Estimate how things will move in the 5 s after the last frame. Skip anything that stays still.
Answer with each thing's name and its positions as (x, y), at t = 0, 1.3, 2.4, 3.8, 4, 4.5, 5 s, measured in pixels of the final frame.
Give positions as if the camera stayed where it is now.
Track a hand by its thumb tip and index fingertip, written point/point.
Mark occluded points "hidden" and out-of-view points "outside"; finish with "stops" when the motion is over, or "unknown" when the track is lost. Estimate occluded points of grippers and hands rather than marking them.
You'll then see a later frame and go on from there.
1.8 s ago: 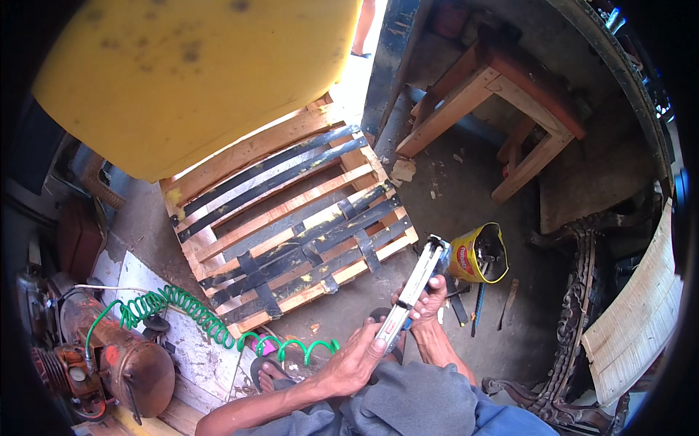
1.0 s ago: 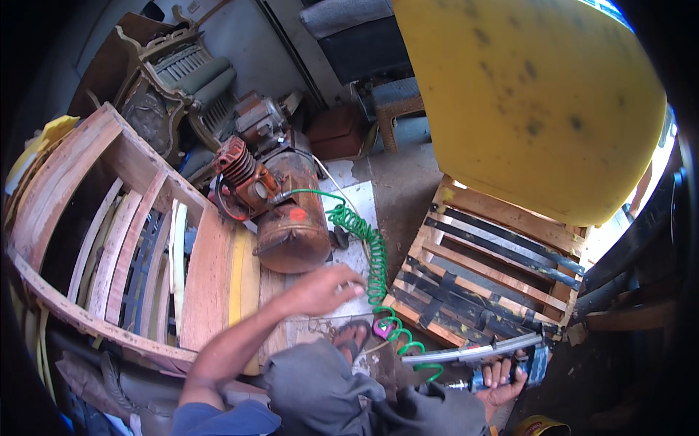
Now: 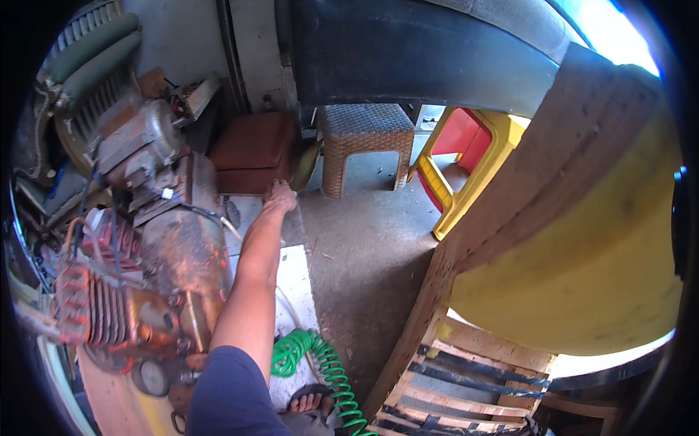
brown box with padded lid: (253, 153) (294, 225) (299, 236) (309, 248) stops
left hand: (294, 198)/(281, 182) (343, 273)/(329, 271) (315, 280)/(302, 272) outside outside outside outside
right hand: outside/(512, 435) outside outside outside outside outside outside

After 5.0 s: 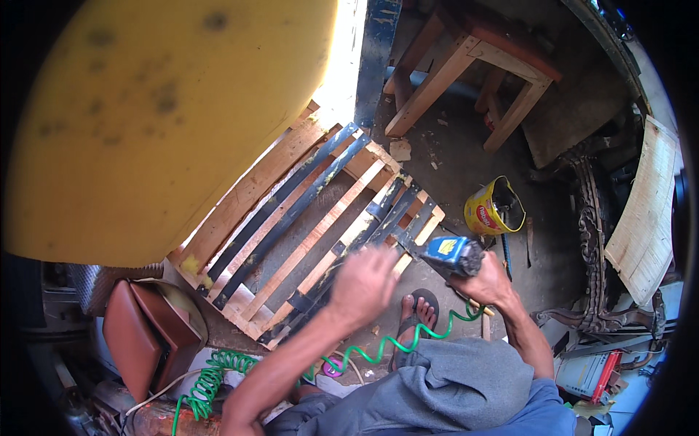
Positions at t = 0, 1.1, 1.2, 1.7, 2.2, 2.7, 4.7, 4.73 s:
blue pneumatic staple gun: (450, 257) (455, 260) (447, 263) (438, 255) (447, 269) (438, 284) (389, 366) (389, 366)
left hand: (398, 276)/(396, 259) (421, 260)/(424, 271) (419, 264)/(422, 268) (421, 263)/(422, 259) (413, 281)/(417, 281) (390, 287)/(408, 298) (341, 332)/(337, 323) (339, 332)/(335, 324)
right hand: (454, 276)/(450, 258) (453, 275)/(452, 264) (448, 277)/(450, 270) (440, 268)/(441, 260) (439, 286)/(439, 275) (431, 302)/(429, 288) (384, 387)/(387, 376) (382, 387)/(386, 377)

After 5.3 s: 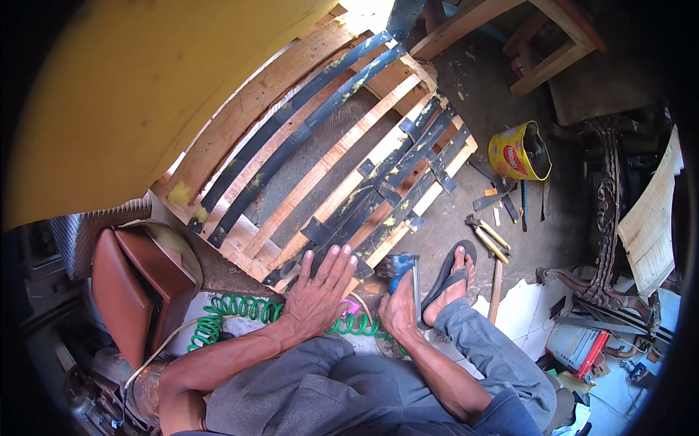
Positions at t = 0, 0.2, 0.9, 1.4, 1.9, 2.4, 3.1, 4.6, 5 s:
blue pneumatic staple gun: (401, 275) (396, 274) (399, 274) (393, 275) (431, 280) (387, 303) (426, 234) (416, 240) (416, 240)
left hand: (349, 306)/(350, 262) (345, 301)/(346, 260) (344, 302)/(352, 273) (346, 301)/(356, 275) (349, 300)/(368, 281) (351, 302)/(356, 287) (346, 302)/(362, 283) (326, 305)/(319, 285) (316, 256)/(290, 235)
right hand: (389, 296)/(411, 270) (369, 289)/(386, 261) (358, 278)/(364, 289) (378, 291)/(399, 273) (426, 295)/(425, 284) (392, 323)/(395, 305) (417, 258)/(442, 234) (429, 333)/(431, 323) (490, 304)/(483, 295)

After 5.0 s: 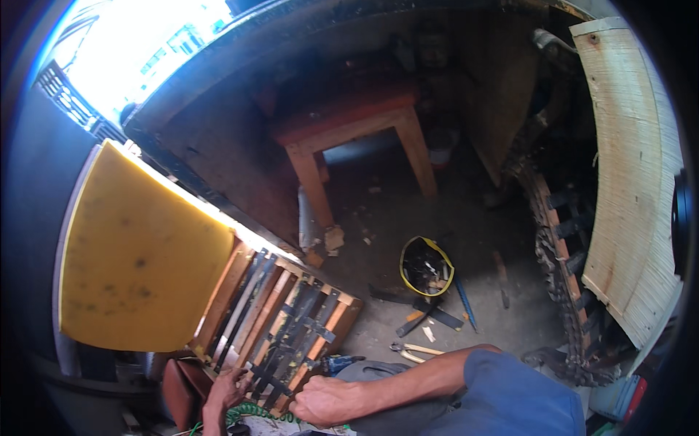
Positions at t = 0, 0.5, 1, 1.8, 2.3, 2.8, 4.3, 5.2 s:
machete with wooden handle: hidden hidden hidden hidden hidden hidden (311, 407) (314, 342)
brown wooden machete sheath: hidden hidden hidden hidden hidden hidden (307, 425) outside
left hand: (248, 379)/(243, 369) (271, 305)/(277, 296) (331, 318)/(343, 296) (318, 285)/(315, 272) (305, 311)/(301, 310) (273, 321)/(271, 319) (314, 431)/(299, 429) outside
right hand: (306, 416)/(311, 411) outside outside unknown

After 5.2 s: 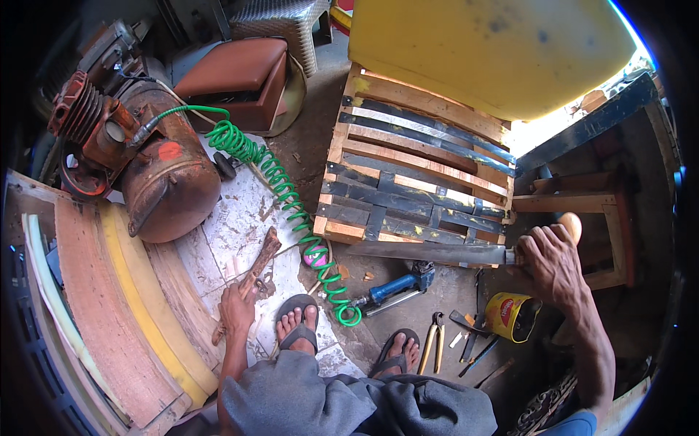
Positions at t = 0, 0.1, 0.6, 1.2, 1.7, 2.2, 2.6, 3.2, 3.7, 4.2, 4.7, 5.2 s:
machete with wooden handle: (464, 253) (462, 246) (475, 217) (433, 227) (435, 232) (500, 274) (468, 340) (466, 339) (469, 337) stops
brown wooden machete sheath: (249, 283) (248, 283) (276, 296) stops
yellow-handled pincers: (434, 342) (434, 342) (434, 342) (434, 342) (434, 342) (434, 342) (434, 342) (434, 342) (434, 342) (430, 333) (424, 333) (435, 319)
left hand: (252, 293)/(238, 288) (254, 293)/(238, 289) (273, 201)/(267, 194) (331, 167)/(323, 167) (325, 169)/(318, 171) (331, 209)/(323, 190) (357, 254)/(374, 225) (350, 241)/(363, 218) (341, 234)/(356, 216) (347, 226)/(353, 213) (348, 227)/(356, 220) (363, 218)/(370, 214)
right hand: (513, 267)/(525, 249) (508, 254)/(519, 238) (484, 217)/(498, 206) (439, 229)/(451, 212) (447, 229)/(461, 210) (500, 335)/(507, 330) (441, 386)/(459, 380) (416, 365)/(438, 354) (442, 364)/(451, 362) (421, 343)/(434, 337) (414, 343)/(432, 337) (423, 333)/(432, 326)

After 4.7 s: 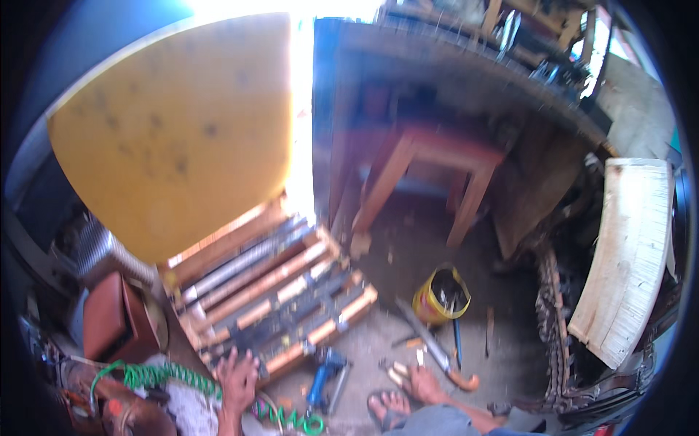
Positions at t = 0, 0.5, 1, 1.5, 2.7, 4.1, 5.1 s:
blue pneumatic staple gun: (327, 377) (327, 377) (327, 377) (327, 377) (327, 377) (327, 377) (301, 367)
yellow-handled pincers: (398, 374) (385, 365) (297, 375) (412, 379) (413, 390) stops
claw hammer with wooden handle: (469, 399) (469, 399) (469, 399) (469, 399) (375, 371) (358, 408) outside
left hand: (253, 373)/(255, 363) (251, 362)/(257, 353) (239, 354)/(249, 357) (235, 359)/(246, 361) (235, 347)/(250, 351) outside (255, 393)/(255, 384)
right hand: (401, 386)/(411, 368) (389, 381)/(392, 368) (320, 394)/(317, 381) (417, 393)/(426, 382) (400, 389)/(390, 369) (384, 397)/(376, 382) (307, 382)/(315, 388)

